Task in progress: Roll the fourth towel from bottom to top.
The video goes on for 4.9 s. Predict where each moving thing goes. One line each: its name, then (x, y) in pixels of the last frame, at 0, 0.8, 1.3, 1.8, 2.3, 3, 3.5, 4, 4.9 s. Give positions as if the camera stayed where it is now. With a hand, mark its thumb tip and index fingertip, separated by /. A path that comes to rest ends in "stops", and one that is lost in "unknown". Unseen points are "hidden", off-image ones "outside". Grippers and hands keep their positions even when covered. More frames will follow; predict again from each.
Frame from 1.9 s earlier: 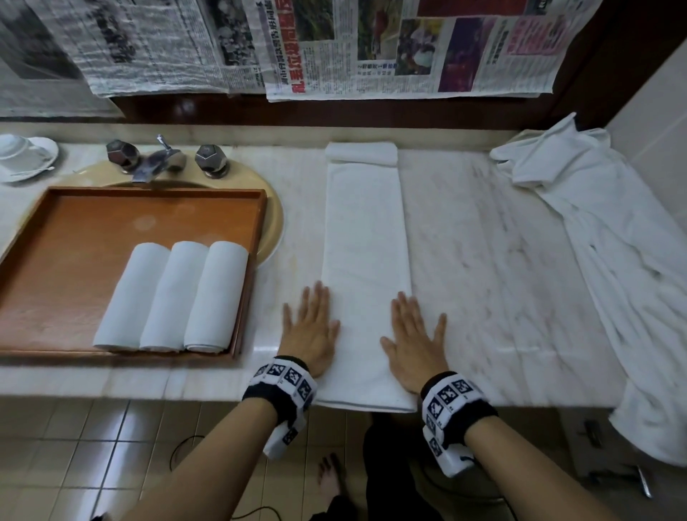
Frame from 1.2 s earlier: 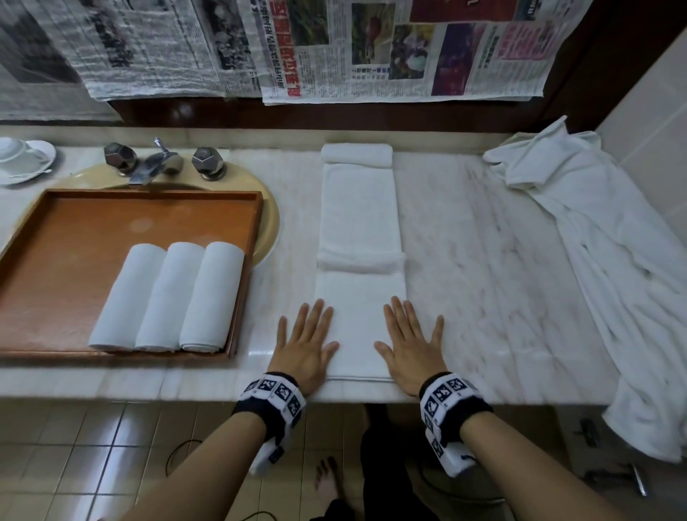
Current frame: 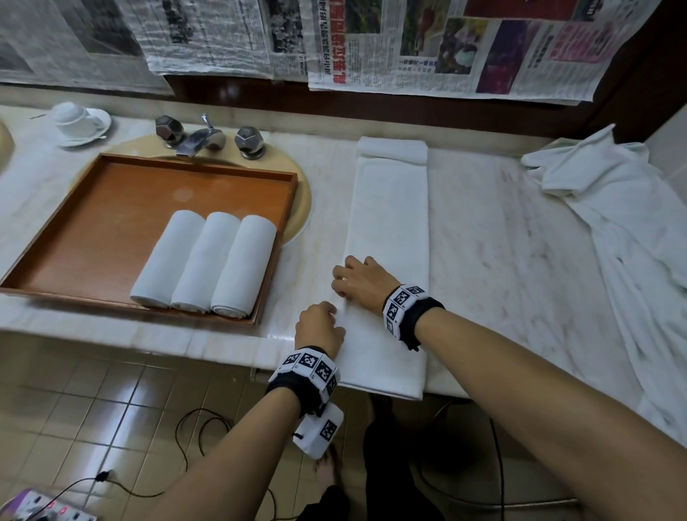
white hand towel: (389, 263) (387, 258) (385, 262) (385, 263) (385, 245) stops
left hand: (338, 327)/(336, 312) (332, 325)/(331, 332) (333, 319)/(324, 321) (363, 286)/(354, 258) (355, 295)/(354, 268) (341, 322)/(342, 293) (340, 353)/(343, 347) (343, 333)/(339, 331) (339, 354)/(335, 349)
right hand: (350, 282)/(345, 288) (349, 264)/(346, 271) (354, 287)/(358, 256) (396, 292)/(409, 265) (397, 311)/(405, 280) (406, 332)/(415, 301) (412, 363)/(405, 356) (420, 344)/(419, 346) (416, 369)/(410, 361)

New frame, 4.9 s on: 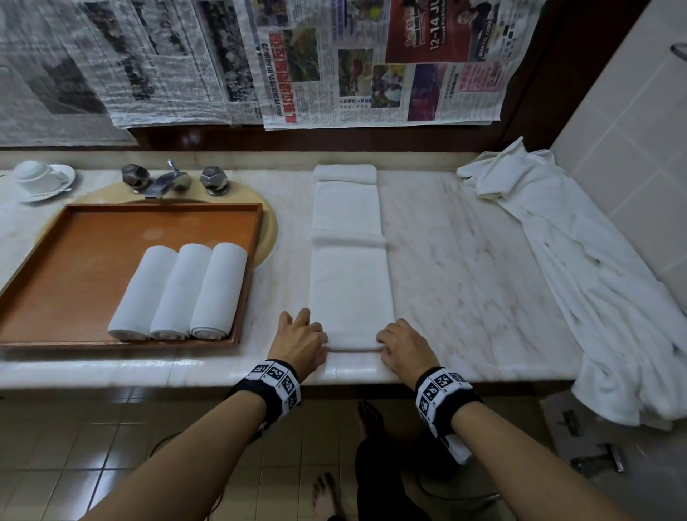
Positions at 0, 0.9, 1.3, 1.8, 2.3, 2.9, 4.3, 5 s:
left hand: (318, 361)/(314, 356) (318, 326)/(319, 327) (327, 342)/(321, 341) (322, 335)/(321, 329) (323, 328)/(326, 329) (328, 332)/(328, 326) (316, 340)/(338, 325) (342, 343)/(341, 336)
right hand: (390, 364)/(383, 357) (396, 330)/(386, 331) (379, 369)/(375, 353) (383, 336)/(381, 332) (383, 345)/(376, 339) (389, 345)/(371, 334) (391, 336)/(365, 328) (372, 352)/(358, 332)

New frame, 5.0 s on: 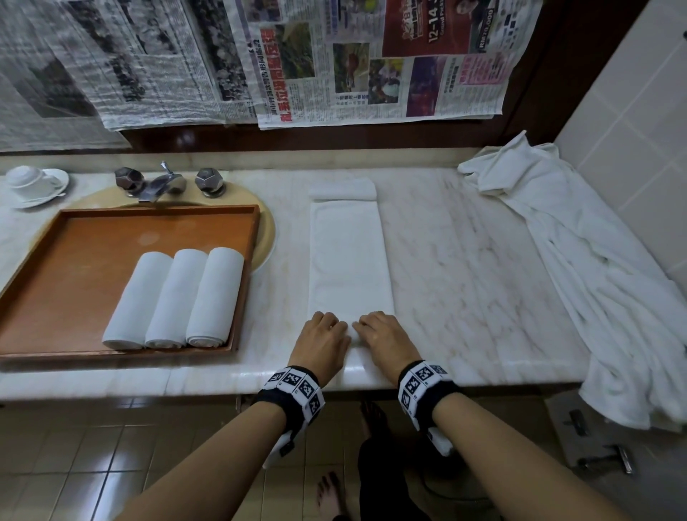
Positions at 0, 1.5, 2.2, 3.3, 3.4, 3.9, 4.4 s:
white hand towel: (350, 269) (351, 279) (351, 274) (350, 287) (350, 287) (349, 294) (350, 295)
left hand: (342, 348)/(341, 342) (334, 360)/(351, 335) (331, 340)/(347, 322) (326, 351)/(345, 332) (332, 342)/(347, 324) (334, 352)/(347, 330) (339, 351)/(350, 333)
right hand: (373, 357)/(358, 337) (375, 350)/(358, 332) (366, 346)/(355, 319) (364, 349)/(359, 326) (361, 359)/(359, 325) (368, 342)/(356, 321) (371, 336)/(356, 314)

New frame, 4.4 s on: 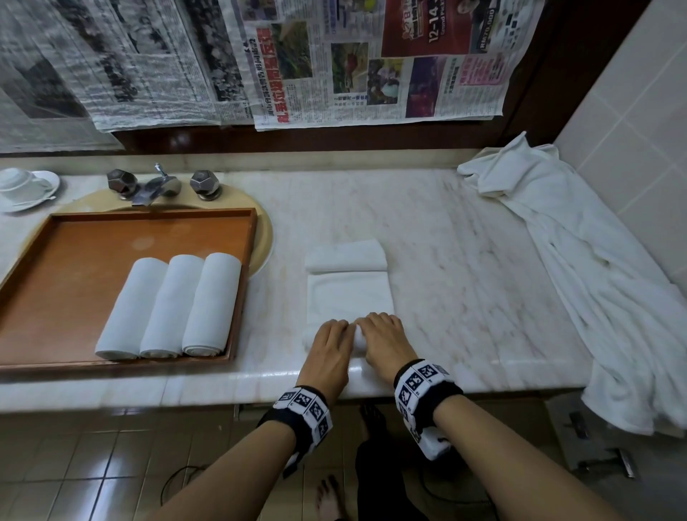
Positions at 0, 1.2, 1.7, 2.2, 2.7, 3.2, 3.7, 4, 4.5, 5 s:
white hand towel: (350, 301) (349, 309) (355, 316) (351, 297) (350, 305) (352, 295) (352, 298) (353, 291) (350, 288) (347, 280)
left hand: (340, 358)/(350, 339) (340, 361)/(351, 325) (352, 344)/(353, 331) (345, 324)/(347, 325) (342, 352)/(355, 333) (339, 338)/(353, 310) (347, 334)/(352, 313) (345, 320)/(352, 300) (343, 318)/(342, 289) (344, 317)/(341, 270)
right hand: (372, 343)/(356, 320) (377, 336)/(356, 313) (387, 295)/(376, 287) (370, 338)/(364, 323) (379, 332)/(366, 321) (374, 332)/(366, 314) (365, 350)/(368, 318) (375, 315)/(362, 308) (373, 308)/(362, 288) (367, 301)/(356, 275)

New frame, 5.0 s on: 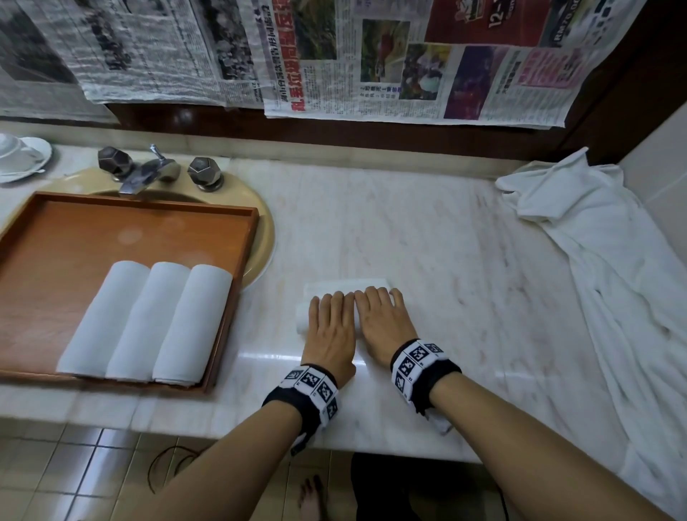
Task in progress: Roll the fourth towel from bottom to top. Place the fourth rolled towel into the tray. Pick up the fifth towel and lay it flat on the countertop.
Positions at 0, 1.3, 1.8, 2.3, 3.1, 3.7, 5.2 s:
white hand towel: (350, 307) (279, 242) (27, 283) (42, 322) (38, 324) (21, 324) hidden
white hand towel: (633, 301) (633, 301) (633, 301) (633, 301) (633, 301) (633, 301) (617, 360)
left hand: (341, 350)/(344, 296) (289, 277)/(280, 240) (89, 271)/(66, 277) (86, 291)/(74, 304) (77, 288)/(82, 309) (54, 270)/(49, 277) outside
right hand: (370, 335)/(362, 302) (279, 277)/(290, 239) (168, 306)/(226, 275) (183, 309)/(233, 289) (182, 307)/(231, 290) (187, 289)/(228, 281) outside

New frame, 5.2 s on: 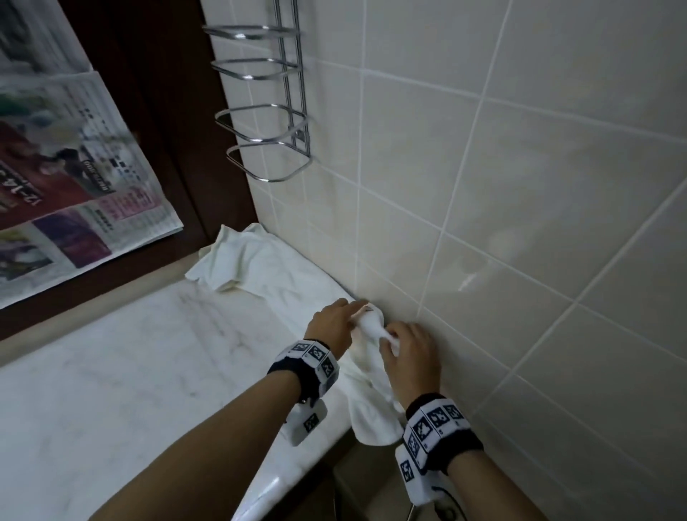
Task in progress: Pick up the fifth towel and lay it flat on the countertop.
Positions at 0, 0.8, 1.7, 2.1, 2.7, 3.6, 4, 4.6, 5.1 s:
white hand towel: (349, 333) outside outside hidden outside (133, 446) (124, 453) (119, 457) (120, 460)
left hand: (347, 323)/(368, 299) outside unknown
right hand: (379, 341)/(384, 338) outside outside unknown

